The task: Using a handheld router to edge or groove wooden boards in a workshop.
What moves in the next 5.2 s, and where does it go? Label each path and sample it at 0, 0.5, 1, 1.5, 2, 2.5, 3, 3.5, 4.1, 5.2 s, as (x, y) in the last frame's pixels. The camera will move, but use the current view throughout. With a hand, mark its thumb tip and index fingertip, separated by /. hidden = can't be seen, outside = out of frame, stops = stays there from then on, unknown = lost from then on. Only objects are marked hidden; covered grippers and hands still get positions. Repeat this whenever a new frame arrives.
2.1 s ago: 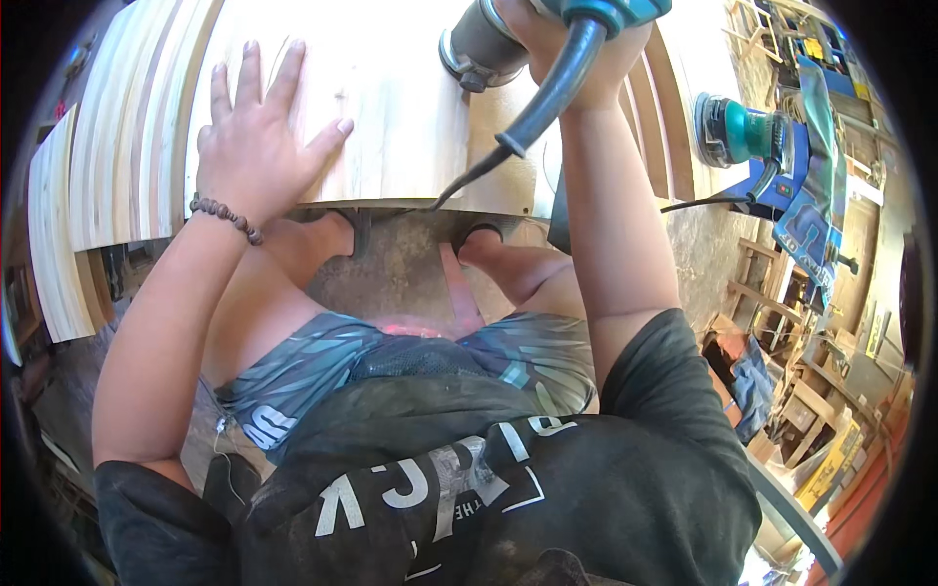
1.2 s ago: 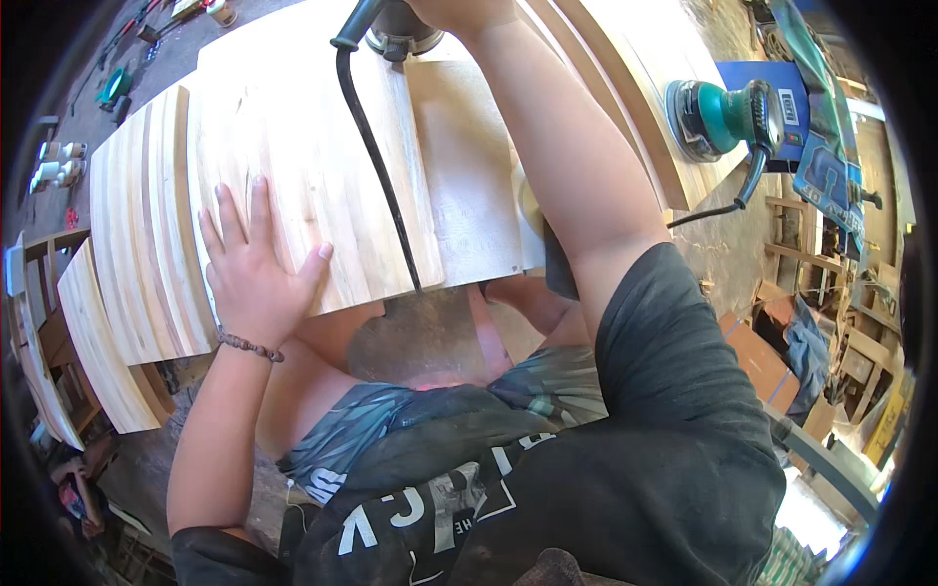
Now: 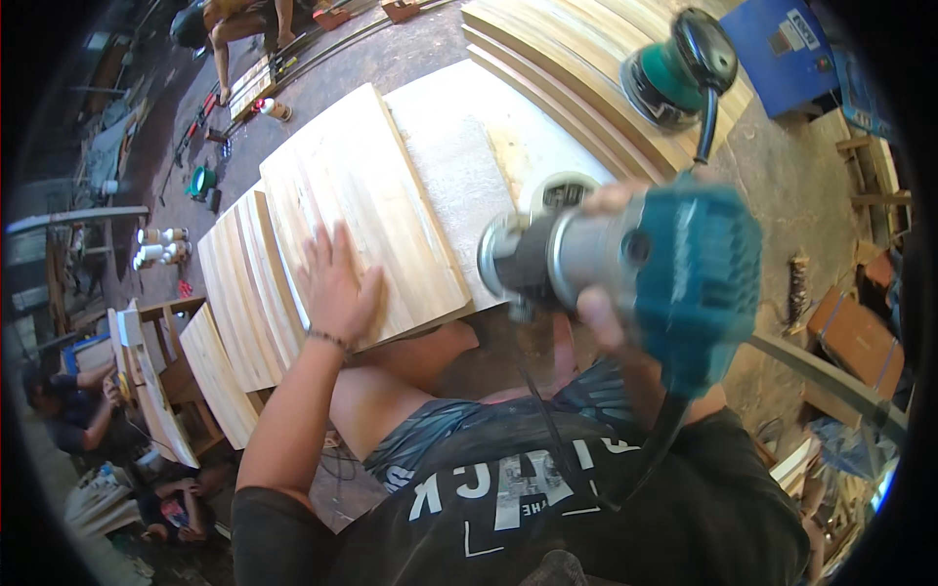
teal Makita trim router: (630, 267) (654, 304) (665, 297) (652, 274) (654, 288) (587, 303) (357, 448) (435, 487) (613, 281) (599, 268)
laminated wooden panel: (363, 217) (359, 229) (356, 235) (388, 227) (416, 225) (366, 253) (366, 253) (366, 253) (409, 238) (417, 253)
left hand: (381, 265)/(339, 222) (386, 118)/(365, 82) (336, 94)/(308, 101) (290, 145)/(275, 163) (416, 160)/(382, 142) (486, 396)/(437, 243) (430, 498)/(304, 436) (494, 524)/(409, 530) (384, 246)/(343, 213) (376, 235)/(326, 204)
right hand: (577, 274)/(631, 159) (606, 298)/(657, 198) (613, 304)/(653, 214) (605, 298)/(637, 214) (605, 306)/(625, 233) (524, 338)/(562, 241) (395, 414)/(367, 383) (435, 440)/(455, 399) (549, 306)/(570, 261) (559, 296)/(561, 241)

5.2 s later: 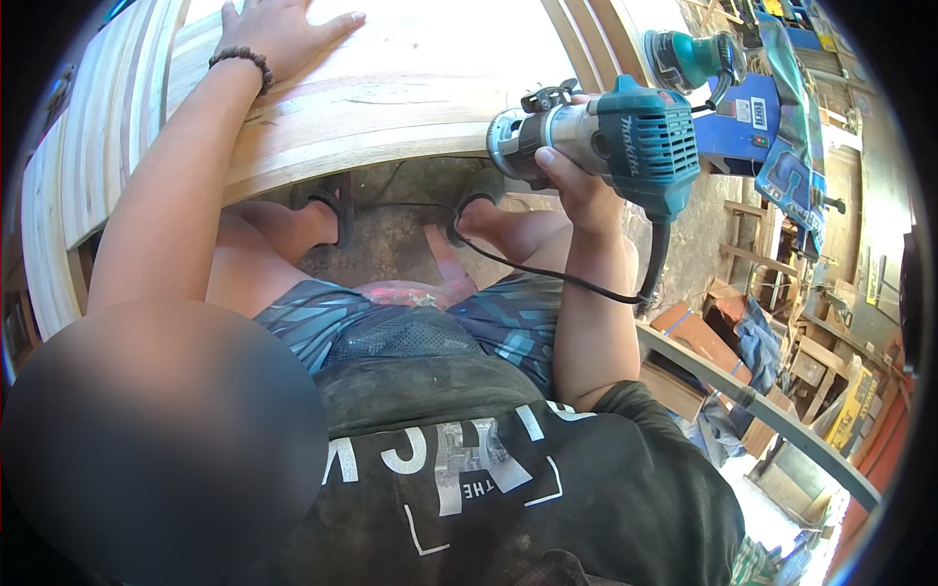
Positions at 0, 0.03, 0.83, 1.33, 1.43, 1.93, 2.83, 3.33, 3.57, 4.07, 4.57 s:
teal Makita trim router: (604, 141) (604, 141) (602, 126) (601, 103) (599, 96) (594, 71) (559, 17) outside outside outside outside
right hand: (541, 157)/(578, 102) (541, 157)/(578, 102) (536, 142)/(572, 90) (533, 120)/(567, 74) (531, 116)/(567, 64) (525, 92)/(551, 48) (518, 12)/(537, 6) outside outside outside outside

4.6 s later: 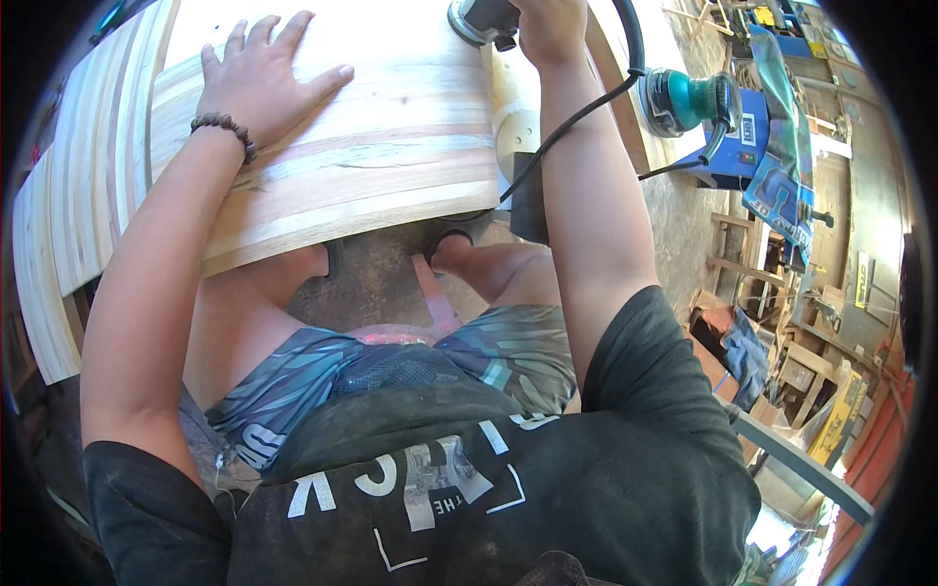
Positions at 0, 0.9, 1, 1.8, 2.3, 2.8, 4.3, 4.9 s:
teal Makita trim router: (485, 18) outside outside (487, 4) (502, 25) (512, 43) (588, 205) (590, 324)
right hand: outside outside outside outside (509, 6)/(509, 5) (504, 21)/(506, 24) (513, 214)/(545, 173) (539, 326)/(590, 279)

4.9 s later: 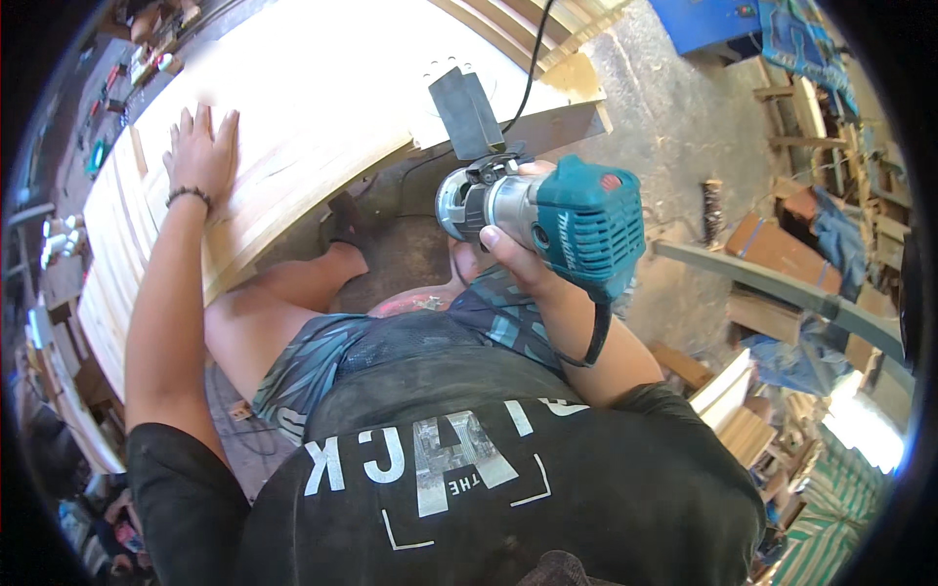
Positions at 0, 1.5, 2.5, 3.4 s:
teal Makita trim router: (554, 217) (613, 191) (586, 197) (560, 201)
laminated wooden panel: (278, 146) (275, 145) (229, 122) (267, 162)
left hand: (237, 117)/(204, 97) (282, 91)/(260, 56) (205, 100)/(161, 105) (301, 191)/(249, 146)
right hand: (489, 238)/(530, 166) (554, 218)/(582, 145) (521, 225)/(549, 150) (490, 227)/(513, 157)

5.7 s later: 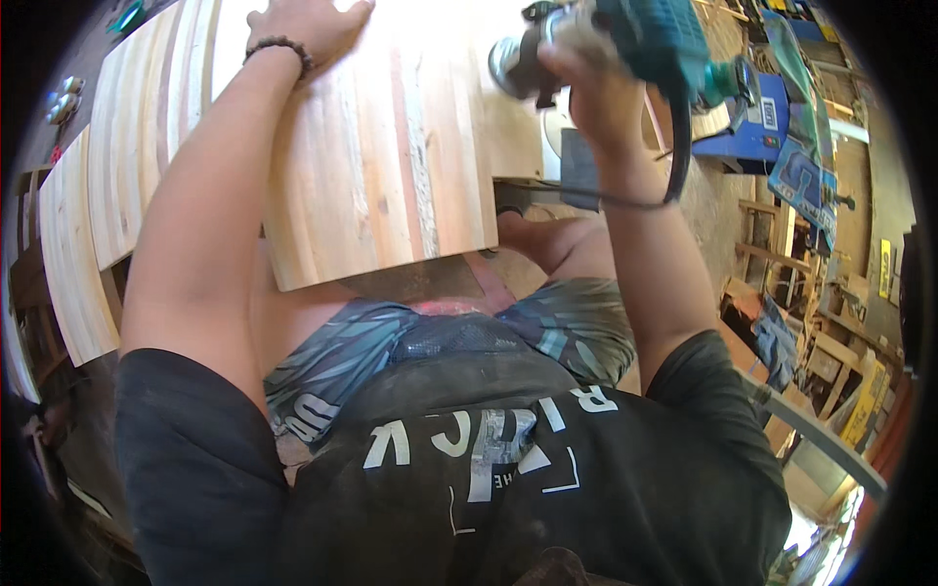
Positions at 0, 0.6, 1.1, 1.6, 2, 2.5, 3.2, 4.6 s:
teal Makita trim router: (604, 44) (592, 247) (585, 242) (580, 239) (581, 222) (577, 199) (576, 167) (563, 113)
left hand: (355, 14)/outside (353, 77)/(317, 20) (356, 77)/(318, 20) (360, 80)/(306, 28) stops
right hand: (545, 57)/(548, 45) (524, 276)/(554, 216) (513, 273)/(534, 221) (504, 267)/(519, 230) (497, 252)/(518, 207) (502, 229)/(521, 174) (505, 197)/(519, 166) (489, 150)/(505, 105)

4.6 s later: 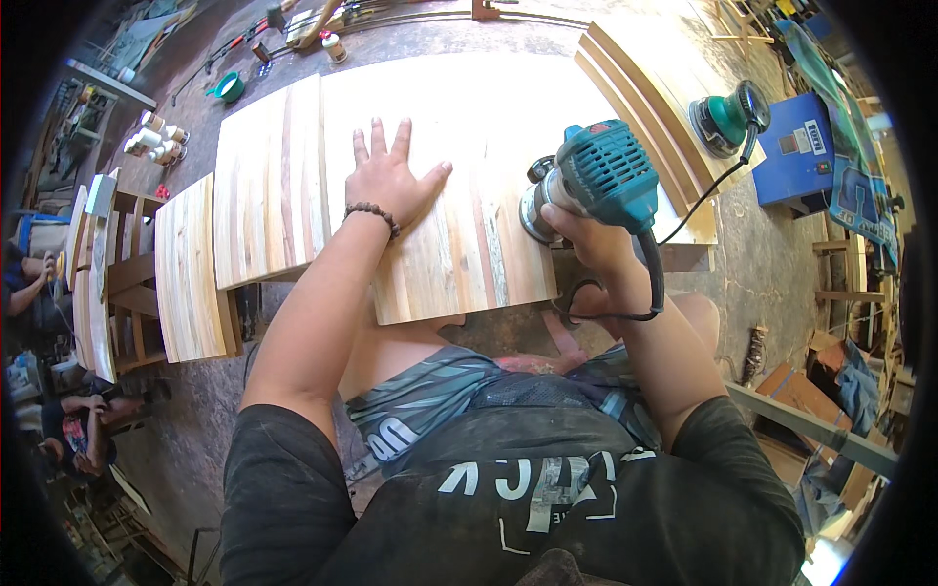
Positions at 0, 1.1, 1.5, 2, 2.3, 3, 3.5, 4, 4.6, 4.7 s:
teal Makita trim router: (594, 179) (583, 151) (578, 140) (570, 123) (567, 111) (556, 84) (555, 72) (549, 60) (544, 47) (543, 44)
laminated wooden panel: hidden (457, 207) (455, 202) (453, 199) (453, 198) (451, 200) (447, 190) stops
right hand: (540, 216)/(550, 179) (535, 188)/(543, 156) (529, 175)/(536, 146) (524, 158)/(531, 136) (527, 143)/(530, 128) (525, 118)/(527, 108) (524, 101)/(527, 76) (521, 88)/(525, 63) (514, 73)/(521, 56) (513, 69)/(521, 58)

